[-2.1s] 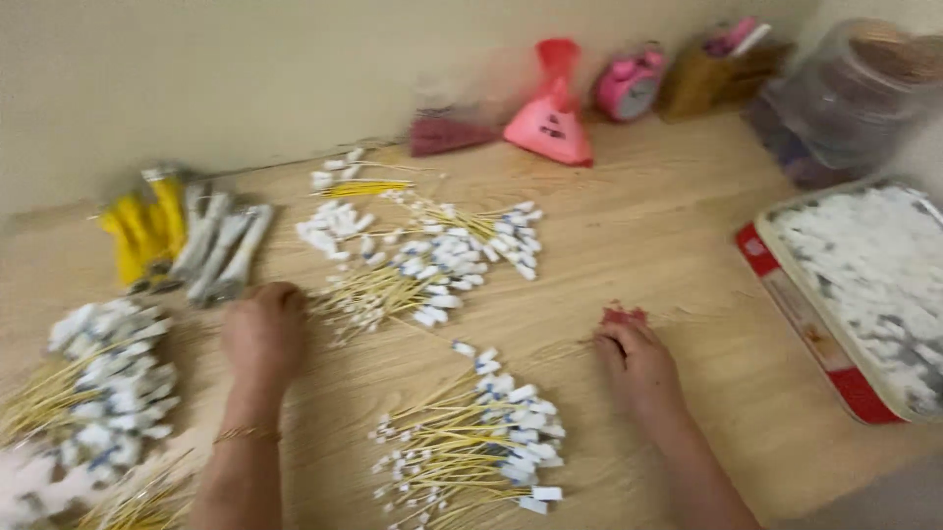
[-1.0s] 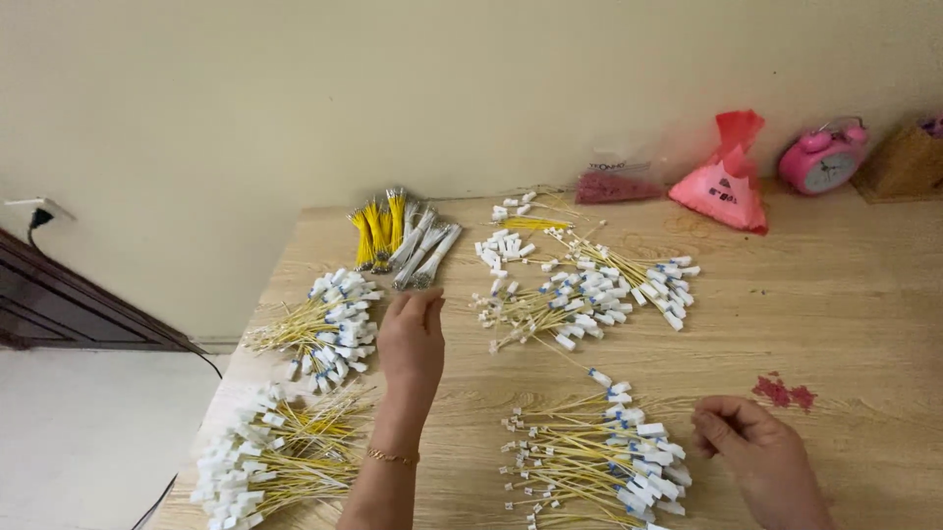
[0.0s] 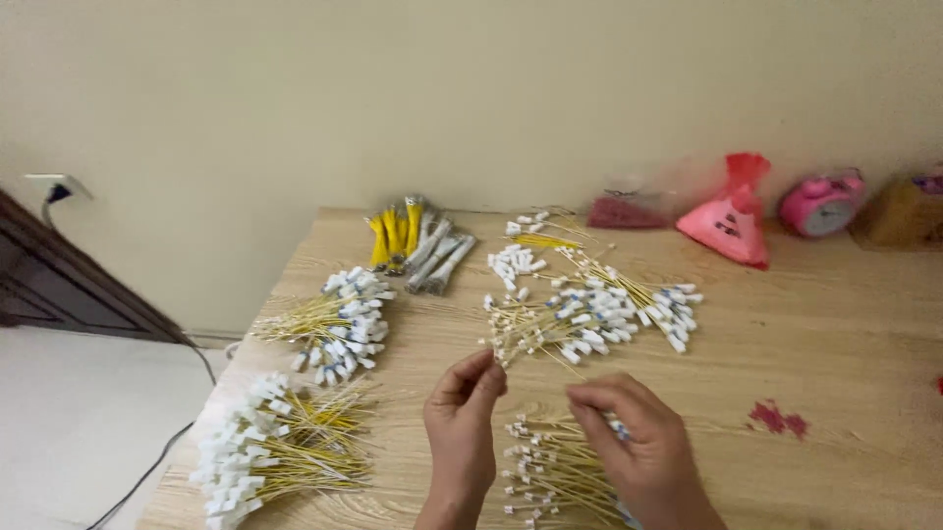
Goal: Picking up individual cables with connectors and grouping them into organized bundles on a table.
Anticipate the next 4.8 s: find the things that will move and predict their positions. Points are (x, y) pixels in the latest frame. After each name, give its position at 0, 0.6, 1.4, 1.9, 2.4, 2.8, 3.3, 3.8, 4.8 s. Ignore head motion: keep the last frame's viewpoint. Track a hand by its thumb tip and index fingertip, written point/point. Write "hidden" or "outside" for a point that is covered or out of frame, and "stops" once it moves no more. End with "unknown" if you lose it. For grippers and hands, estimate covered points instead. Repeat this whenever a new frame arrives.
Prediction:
yellow cable with white connectors: (557, 374) (609, 438) (621, 464) (608, 450) hidden hidden hidden hidden hidden
yellow cable with white connectors: hidden hidden hidden hidden (480, 343) (443, 335) (453, 383) (472, 400) (598, 432)
left hand: (492, 371)/(490, 357) (556, 443)/(547, 413) (560, 466)/(554, 428) (504, 393)/(484, 374) (442, 349)/(431, 350) (409, 351)/(404, 345) (416, 385)/(408, 398) (396, 415)/(398, 413) (530, 440)/(535, 433)
right hand: (579, 413)/(575, 398) (575, 451)/(572, 432) (591, 483)/(577, 469) (568, 462)/(559, 442) (798, 464)/(800, 455) (792, 461)/(788, 447) (770, 452)/(777, 452) (779, 442)/(783, 445) (738, 441)/(740, 444)

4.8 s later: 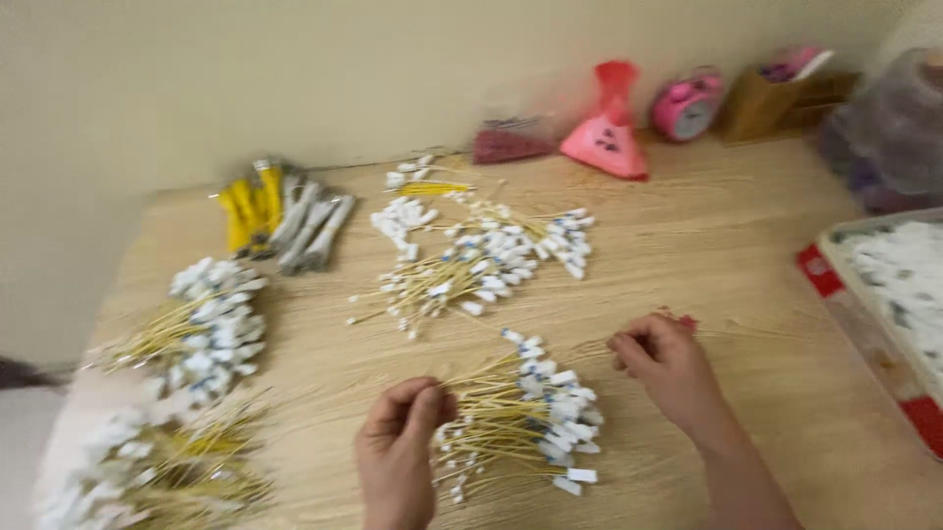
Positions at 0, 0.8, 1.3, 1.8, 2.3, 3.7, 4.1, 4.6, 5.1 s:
yellow cable with white connectors: (494, 370) (504, 382) (514, 384) (525, 397) (523, 399) hidden hidden hidden hidden
yellow cable with white connectors: hidden hidden hidden hidden hidden (414, 309) (305, 273) (492, 339) (530, 380)
left hand: (427, 396)/(432, 387) (454, 392)/(455, 376) (454, 395)/(451, 373) (463, 406)/(458, 377) (460, 405)/(454, 371) (370, 324)/(362, 321) (289, 320)/(283, 314) (426, 365)/(430, 351) (478, 394)/(473, 369)
right hand: (622, 343)/(624, 345) (502, 401)/(489, 389) (482, 397)/(474, 382) (479, 405)/(481, 391) (484, 410)/(474, 397) (663, 382)/(668, 376) (648, 374)/(654, 364) (570, 370)/(564, 365) (509, 396)/(501, 386)

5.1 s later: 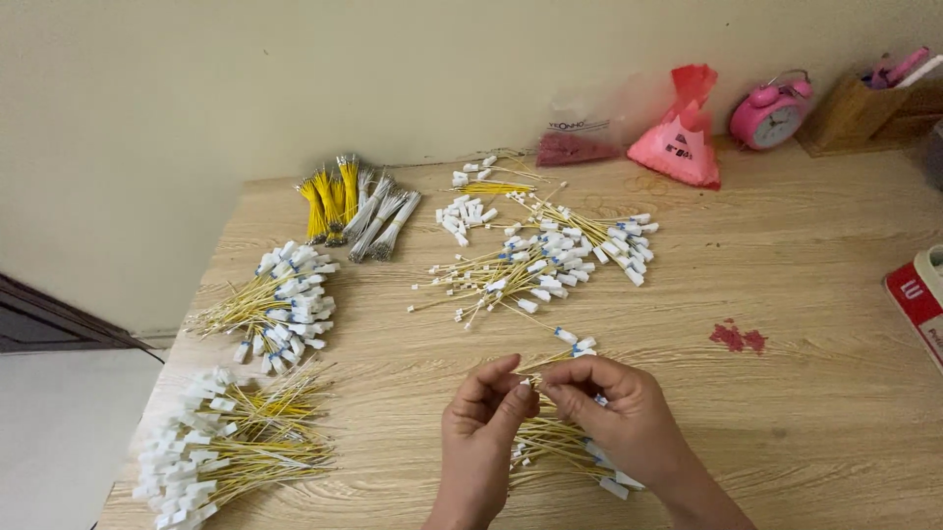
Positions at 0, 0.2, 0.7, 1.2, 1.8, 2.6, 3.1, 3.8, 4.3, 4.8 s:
yellow cable with white connectors: (578, 383) (574, 382) (576, 386) (582, 392) (585, 399) (582, 402) (574, 395) hidden hidden hidden
yellow cable with white connectors: hidden hidden hidden hidden hidden hidden hidden (470, 303) (492, 339) (504, 341)
left hand: (524, 391)/(521, 365) (522, 391)/(519, 367) (520, 393)/(518, 369) (532, 400)/(523, 369) (531, 405)/(524, 368) (526, 408)/(519, 370) (473, 366)/(473, 348) (422, 320)/(411, 318) (445, 357)/(441, 352) (453, 368)/(456, 357)
right hand: (556, 396)/(548, 385) (558, 387)/(555, 384) (555, 398)/(547, 384) (547, 405)/(540, 390) (547, 409)/(545, 398) (545, 407)/(536, 399) (544, 400)/(535, 386) (763, 377)/(758, 357) (706, 369)/(713, 363) (701, 360)/(706, 360)

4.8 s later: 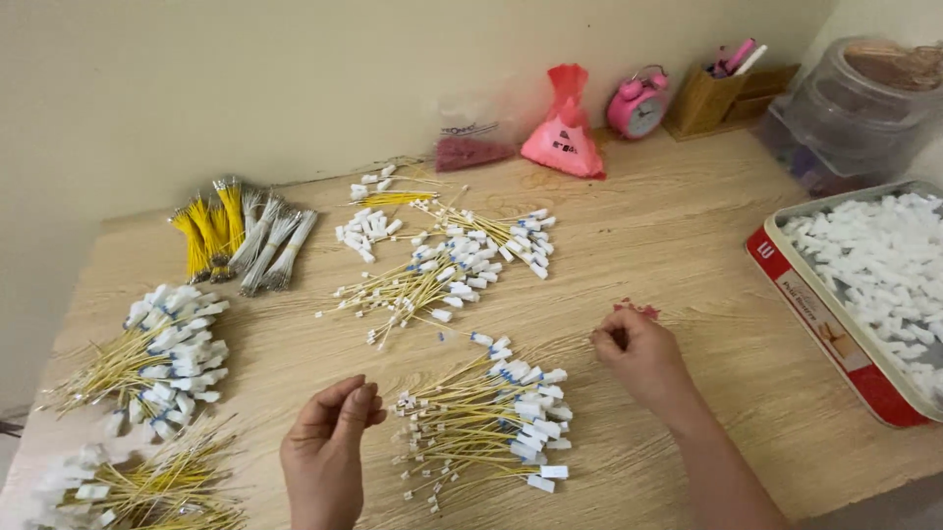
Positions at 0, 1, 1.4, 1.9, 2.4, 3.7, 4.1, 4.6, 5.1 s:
yellow cable with white connectors: (410, 358) (483, 393) (494, 398) (487, 415) (484, 399) hidden hidden hidden hidden
yellow cable with white connectors: hidden hidden hidden hidden hidden (408, 365) (457, 379) (484, 393) (495, 391)
left hand: (359, 396)/(361, 385) (431, 415)/(425, 389) (439, 426)/(434, 391) (440, 431)/(429, 388) (400, 400)/(390, 375) (343, 387)/(352, 385) (396, 384)/(410, 384) (424, 402)/(441, 400) (427, 409)/(441, 416)
right hand: (595, 340)/(600, 339) (449, 406)/(445, 394) (452, 427)/(449, 414) (469, 428)/(454, 423) (447, 420)/(437, 405) (569, 366)/(567, 360) (459, 395)/(456, 386) (449, 399)/(441, 390) (449, 418)/(441, 404)

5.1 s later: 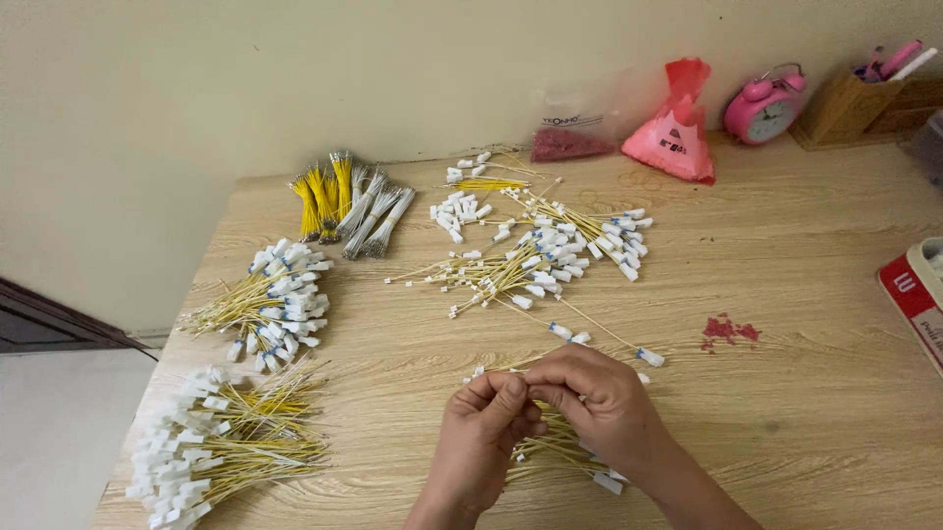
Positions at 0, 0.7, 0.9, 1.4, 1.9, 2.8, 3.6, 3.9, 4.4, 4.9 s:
yellow cable with white connectors: (598, 327) (598, 327) (601, 333) (575, 363) (580, 373) (572, 369) (592, 380) (596, 383) stops
left hand: (512, 381)/(524, 390) (496, 422)/(497, 416) (487, 407)/(480, 388) (515, 363)/(513, 336) (476, 386)/(477, 377) (498, 391)/(505, 374) (513, 395)/(518, 389) (515, 402)/(509, 378) stops
right hand: (535, 392)/(530, 378) (565, 365)/(567, 359) (613, 352)/(622, 345) (599, 389)/(604, 379) (729, 361)/(737, 357) (573, 404)/(562, 385) (541, 397)/(536, 382) (541, 405)/(534, 389) (535, 413)/(534, 397) (536, 412)/(536, 396)

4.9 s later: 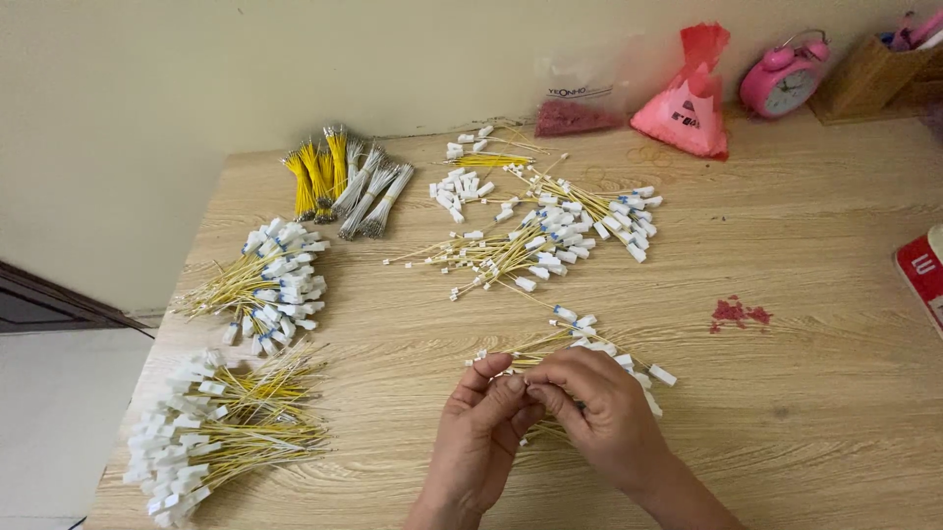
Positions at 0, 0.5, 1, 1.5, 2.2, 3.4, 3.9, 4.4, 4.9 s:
yellow cable with white connectors: (597, 368) (596, 371) (566, 385) (585, 376) (591, 366) (595, 368) (596, 362) (614, 357) (614, 357)
left hand: (510, 380)/(506, 362) (508, 380)/(505, 365) (495, 399)/(492, 384) (496, 387)/(493, 374) (500, 372)/(494, 359) (504, 383)/(495, 360) (474, 342)/(474, 319) (397, 266)/(390, 263) (382, 279)/(380, 275)
right hand: (533, 396)/(532, 379) (539, 389)/(539, 377) (543, 327)/(548, 319) (532, 330)/(540, 330) (539, 382)/(532, 365) (534, 388)/(524, 375) (525, 371)/(515, 356) (810, 360)/(815, 350) (776, 341)/(786, 341)

